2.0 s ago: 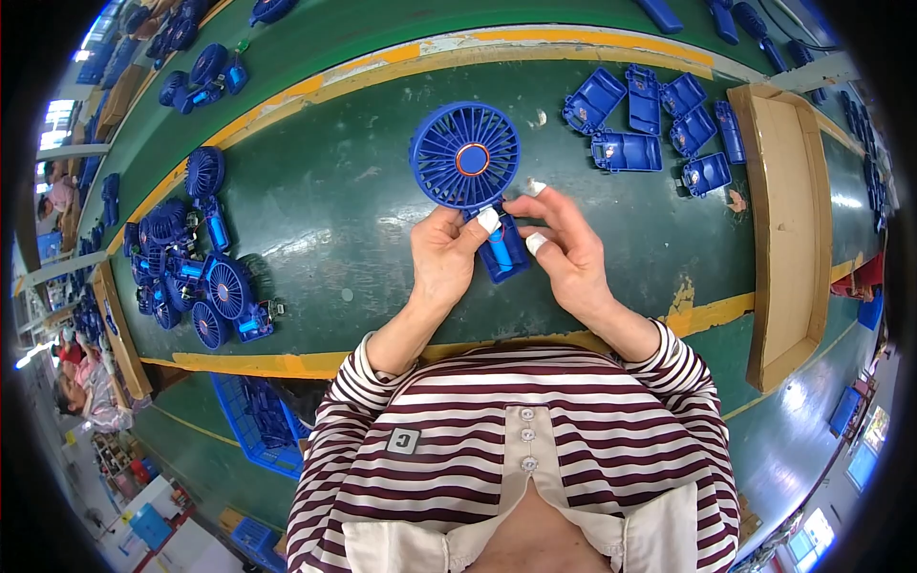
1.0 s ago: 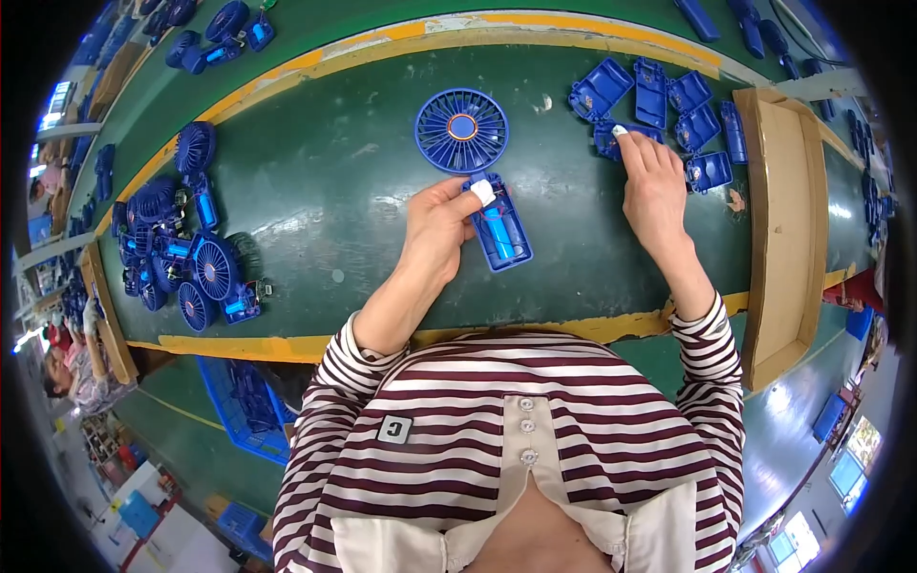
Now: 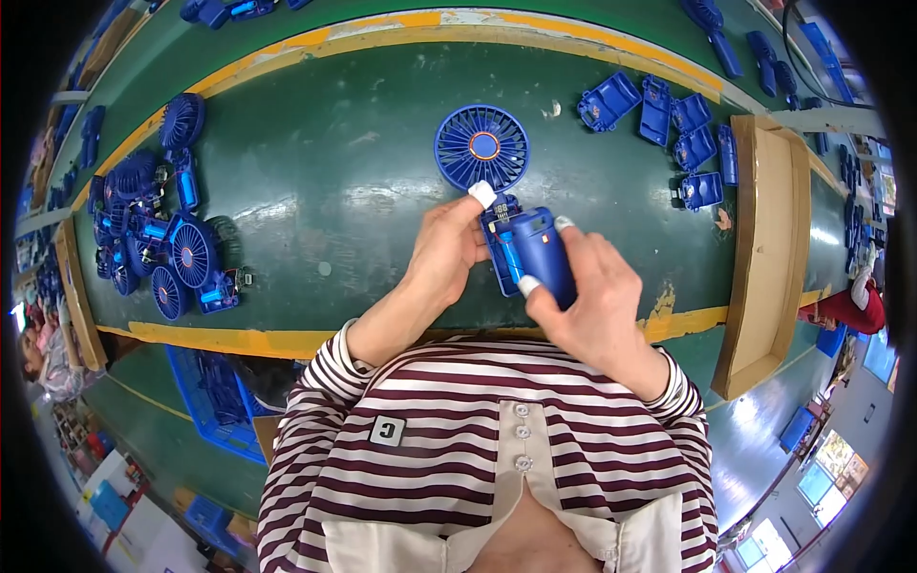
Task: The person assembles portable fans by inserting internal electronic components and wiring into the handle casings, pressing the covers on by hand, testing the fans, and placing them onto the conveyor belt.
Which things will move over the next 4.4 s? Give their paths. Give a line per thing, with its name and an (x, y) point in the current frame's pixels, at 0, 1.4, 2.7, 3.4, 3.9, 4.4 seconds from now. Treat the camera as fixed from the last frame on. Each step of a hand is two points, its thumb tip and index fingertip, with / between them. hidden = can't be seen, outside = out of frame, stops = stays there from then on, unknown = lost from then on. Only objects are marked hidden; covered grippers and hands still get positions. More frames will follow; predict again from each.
blue portable fan: (491, 186) (482, 174) outside (769, 76) stops
blue handle cover: (542, 255) (514, 231) outside (721, 30) stops
blue fan with open wired handle: (251, 7) (251, 7) (251, 7) outside (308, 98) (308, 98)
blue fan with open wired handle: outside outside outside outside (524, 44) (532, 208)
left hand: (483, 192)/(504, 201) (496, 193)/(506, 190) (386, 15)/outside (299, 40)/(316, 15) (313, 195)/(300, 148) (446, 200)/(464, 196)
right hand: (545, 278)/(569, 227) (510, 254)/(538, 220) (655, 9)/(666, 3) outside (513, 167)/(512, 129) (524, 148)/(569, 105)

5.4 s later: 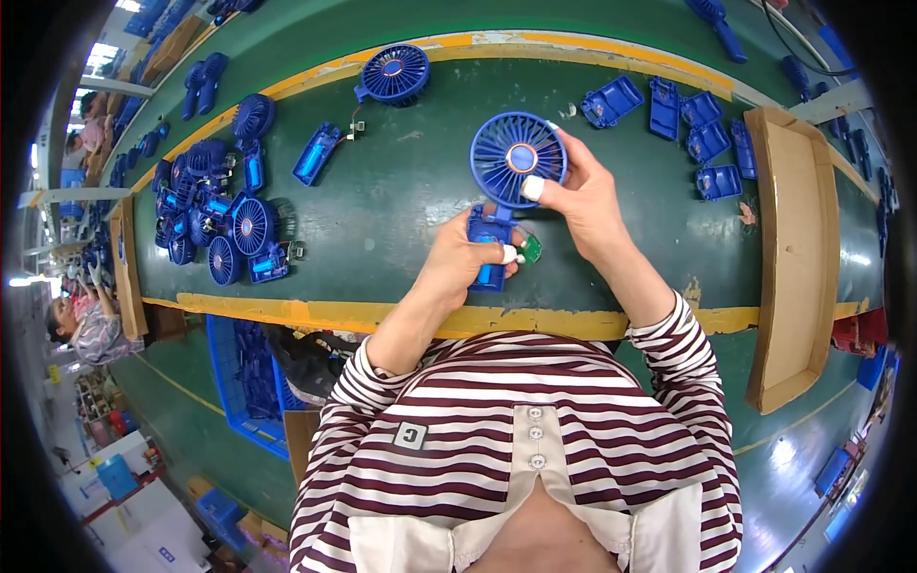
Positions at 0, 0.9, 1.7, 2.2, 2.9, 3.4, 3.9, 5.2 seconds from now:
blue fan with open wired handle: (506, 198) (552, 204) (547, 228) (538, 208) (531, 179) (535, 174) (525, 181) (527, 184)
left hand: (507, 250)/(503, 217) (538, 223)/(536, 218) (535, 227)/(544, 242) (533, 221)/(544, 235) (518, 197)/(537, 195) (514, 178)/(534, 183) (517, 185)/(534, 189) (535, 210)/(542, 213)
right hand: (527, 184)/(543, 130) (556, 194)/(563, 131) (545, 241)/(548, 226) (548, 228)/(542, 215) (552, 230)/(552, 220) (571, 204)/(559, 188) (572, 202)/(559, 190) (558, 232)/(550, 207)

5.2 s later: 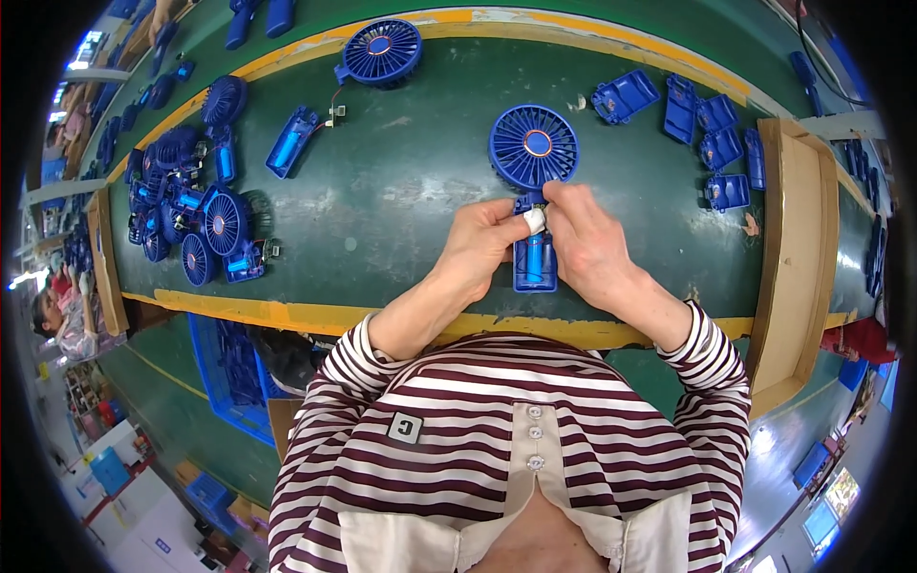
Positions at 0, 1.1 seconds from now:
left hand: (537, 214)/(543, 215) (515, 187)/(534, 200)

